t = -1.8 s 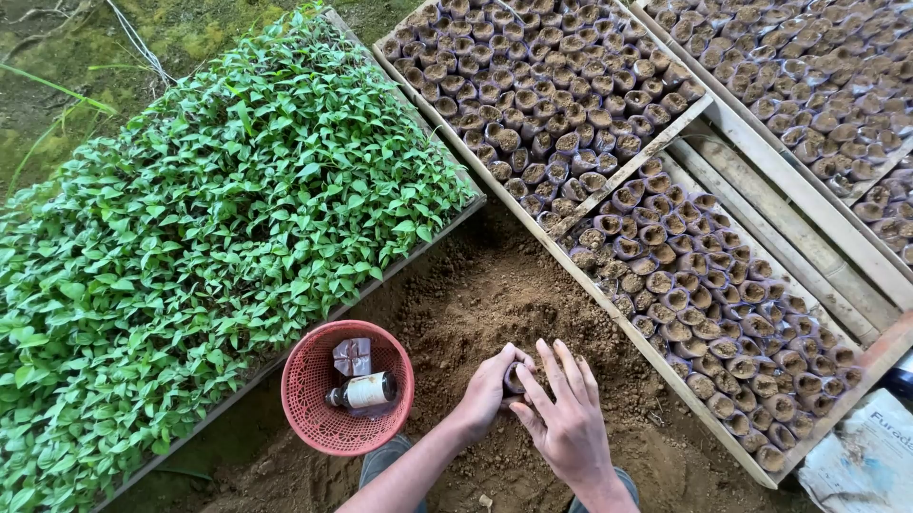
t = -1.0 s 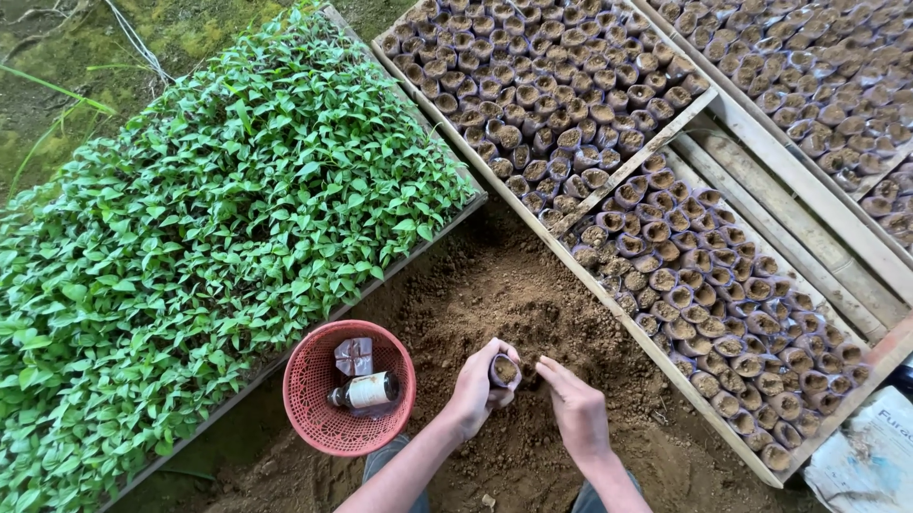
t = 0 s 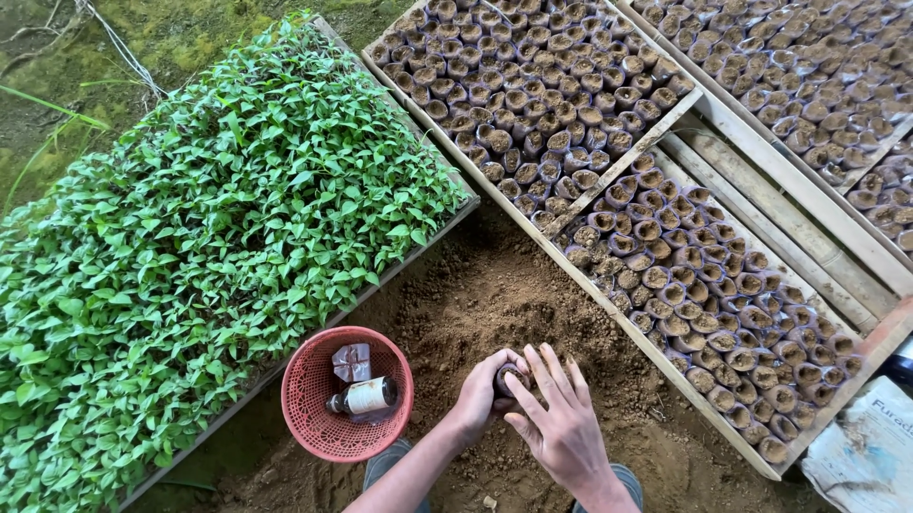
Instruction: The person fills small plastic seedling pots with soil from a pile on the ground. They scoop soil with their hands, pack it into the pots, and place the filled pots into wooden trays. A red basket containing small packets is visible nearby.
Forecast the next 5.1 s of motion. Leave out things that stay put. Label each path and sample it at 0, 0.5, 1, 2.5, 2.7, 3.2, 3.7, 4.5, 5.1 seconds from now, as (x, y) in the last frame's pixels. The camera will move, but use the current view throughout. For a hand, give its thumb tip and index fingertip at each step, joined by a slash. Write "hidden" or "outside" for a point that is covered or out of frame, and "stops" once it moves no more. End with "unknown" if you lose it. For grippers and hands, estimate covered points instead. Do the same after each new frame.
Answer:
soil-filled plastic seedling pot: (508, 380) (501, 372) (504, 372) (507, 377) (503, 374) (513, 375) (518, 383) (488, 363) (503, 371)
left hand: (510, 358)/(522, 374) (499, 351)/(514, 366) (501, 351)/(517, 366) (508, 354)/(520, 369) (502, 351)/(517, 365) (512, 357)/(528, 369) (523, 363)/(533, 377) (486, 342)/(499, 357) (498, 351)/(517, 365)
right hand: (507, 418)/(508, 373) (545, 394)/(519, 367) (564, 374)/(553, 356) (546, 398)/(530, 366) (547, 395)/(532, 377) (570, 379)/(560, 353) (519, 421)/(525, 375) (554, 403)/(527, 376) (575, 375)/(556, 359)

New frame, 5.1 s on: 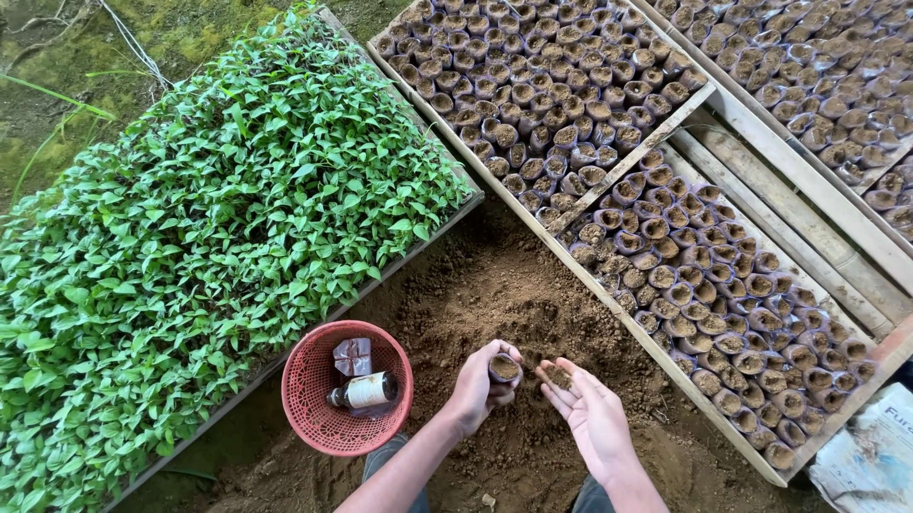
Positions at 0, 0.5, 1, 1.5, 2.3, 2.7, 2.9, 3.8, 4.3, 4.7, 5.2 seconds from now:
soil-filled plastic seedling pot: (504, 368) (517, 379) (519, 382) (518, 380) (514, 379) (510, 381) (509, 377) (497, 373) (510, 380) stops
left hand: (499, 347)/(517, 362) (522, 353)/(536, 371) (518, 358)/(529, 375) (520, 356)/(533, 374) (516, 354)/(527, 371) (513, 357)/(528, 374) (507, 356)/(521, 372) (491, 355)/(508, 365) (511, 360)/(524, 375) (513, 356)/(528, 374) (512, 358)/(520, 372)
right hand: (577, 373)/(557, 357) (526, 411)/(527, 371) (512, 418)/(511, 378) (512, 416)/(515, 371) (514, 418)/(515, 377) (512, 417)/(512, 377) (532, 407)/(538, 371) (551, 372)/(546, 355) (516, 416)/(516, 371) stops

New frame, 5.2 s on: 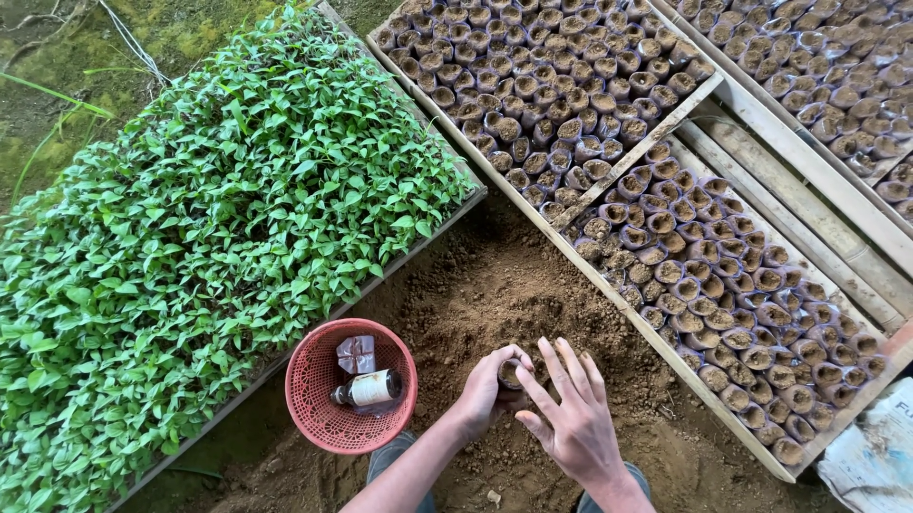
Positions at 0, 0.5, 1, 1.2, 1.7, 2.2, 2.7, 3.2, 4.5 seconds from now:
soil-filled plastic seedling pot: (512, 373) (514, 375) (509, 384) (511, 379) (514, 380) (513, 382) (515, 383) (512, 382) (516, 393)
left hand: (518, 354)/(525, 368) (519, 354)/(530, 366) (511, 360)/(521, 374) (515, 357)/(526, 371) (519, 361)/(528, 376) (517, 358)/(529, 375) (518, 361)/(529, 373) (515, 357)/(527, 374) (493, 348)/(544, 379)
right hand: (517, 415)/(520, 366) (510, 413)/(513, 371) (505, 418)/(504, 379) (510, 416)/(508, 376) (511, 413)/(511, 375) (514, 415)/(512, 378) (512, 416)/(521, 375) (508, 419)/(509, 373) (525, 419)/(524, 354)

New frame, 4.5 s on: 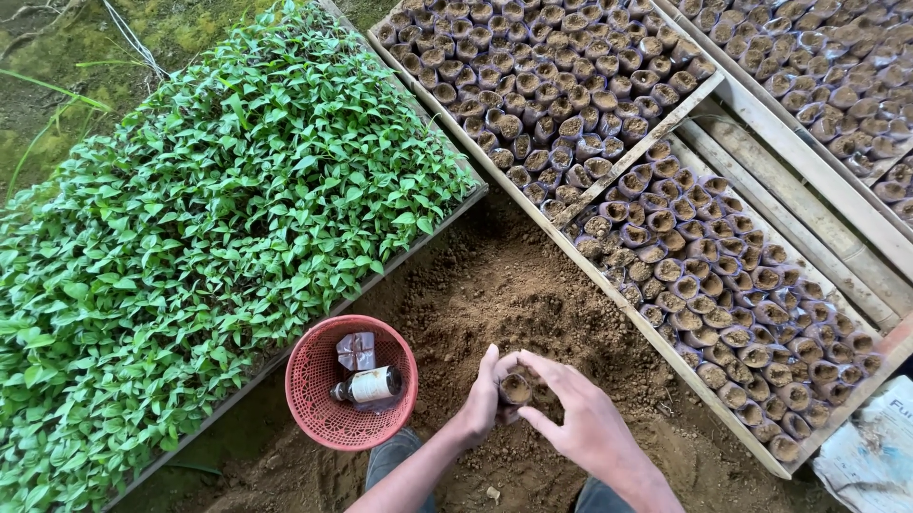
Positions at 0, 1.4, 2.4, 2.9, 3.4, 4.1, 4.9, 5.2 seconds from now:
soil-filled plastic seedling pot: (515, 389) (558, 379) (723, 152) (710, 167) (707, 172) (689, 171) stops
left hand: (492, 345)/(543, 376) (491, 351)/(511, 353) (512, 388)/(521, 366) (518, 391)/(522, 368) (515, 386)/(521, 366) (530, 420)/(525, 369) (479, 401)/(537, 405) (448, 415)/(491, 420)
right hand: (524, 415)/(523, 351) (548, 385)/(557, 354) (706, 162)/(702, 148) (700, 177)/(685, 159) (709, 165)/(688, 159) (743, 158)/(730, 149) (523, 498)/(496, 449) (576, 459)/(546, 415)

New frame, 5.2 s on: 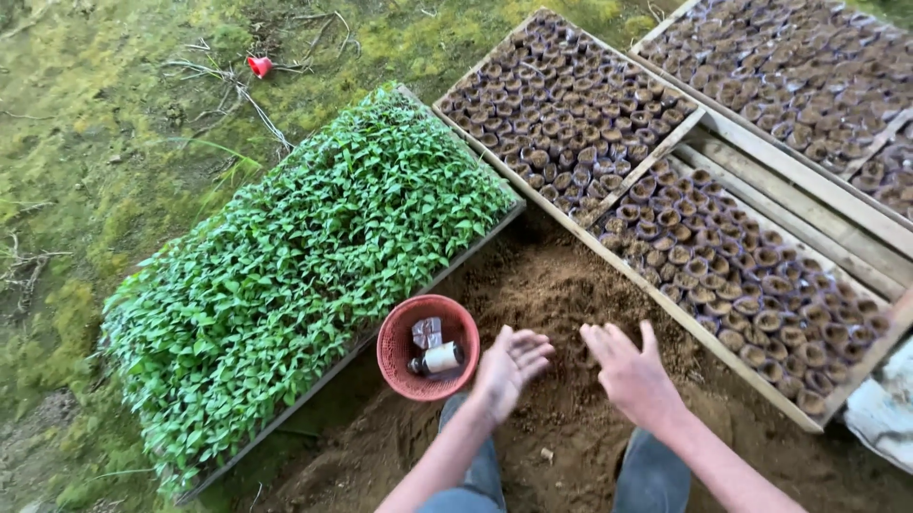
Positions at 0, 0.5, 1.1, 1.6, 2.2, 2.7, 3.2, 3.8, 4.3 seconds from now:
left hand: (507, 327)/(540, 333) (413, 365)/(420, 366) (440, 352)/(440, 355) (434, 351)/(429, 357) (439, 362)/(428, 368) (437, 355)/(430, 363) (428, 360)/(418, 372) (434, 350)/(425, 355) (432, 326)/(432, 334)
right hand: (611, 366)/(583, 328) (606, 372)/(602, 359) (593, 376)/(588, 364) (585, 376)/(580, 367) (580, 381)/(573, 373) (582, 386)/(574, 380) (583, 386)/(574, 381) (564, 375)/(556, 366) (463, 342)/(461, 312)

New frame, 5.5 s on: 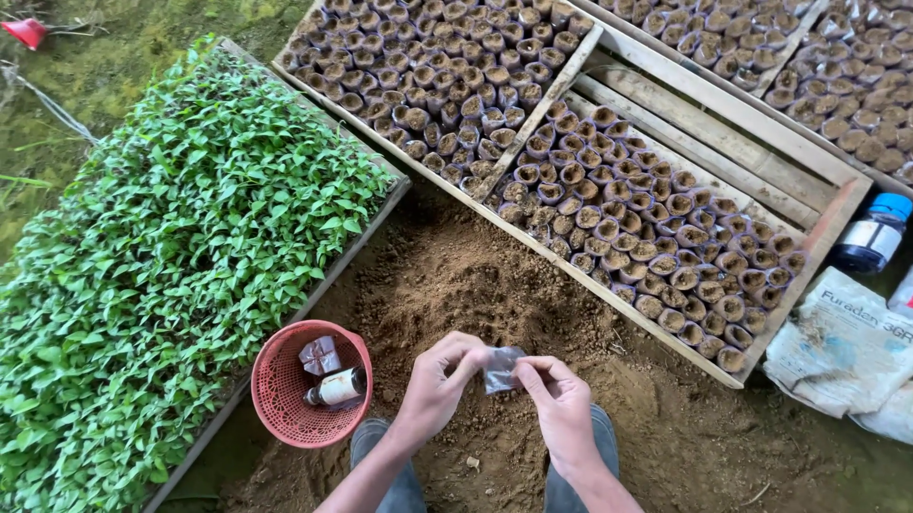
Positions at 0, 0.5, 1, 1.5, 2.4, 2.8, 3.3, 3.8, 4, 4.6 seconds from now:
empty translucent plastic seedling bag: (502, 369) (504, 361) (489, 365) (484, 370) (432, 346) (441, 341) (456, 333) stops
left hand: (486, 354)/(493, 361) (464, 355)/(463, 330) (478, 368)/(463, 335) (470, 362)/(461, 334) (436, 365)/(449, 338) (470, 385)/(450, 366) (493, 375)/(465, 364) (493, 370)/(466, 372) (495, 378)/(464, 368) (489, 380)/(463, 365)
right hand: (517, 372)/(512, 361) (521, 367)/(518, 363) (502, 372)/(497, 371) (496, 374)/(494, 373) (474, 355)/(470, 325) (486, 329)/(473, 317) (496, 350)/(493, 319) (482, 344)/(474, 321) (501, 342)/(504, 310) (480, 348)/(469, 324)

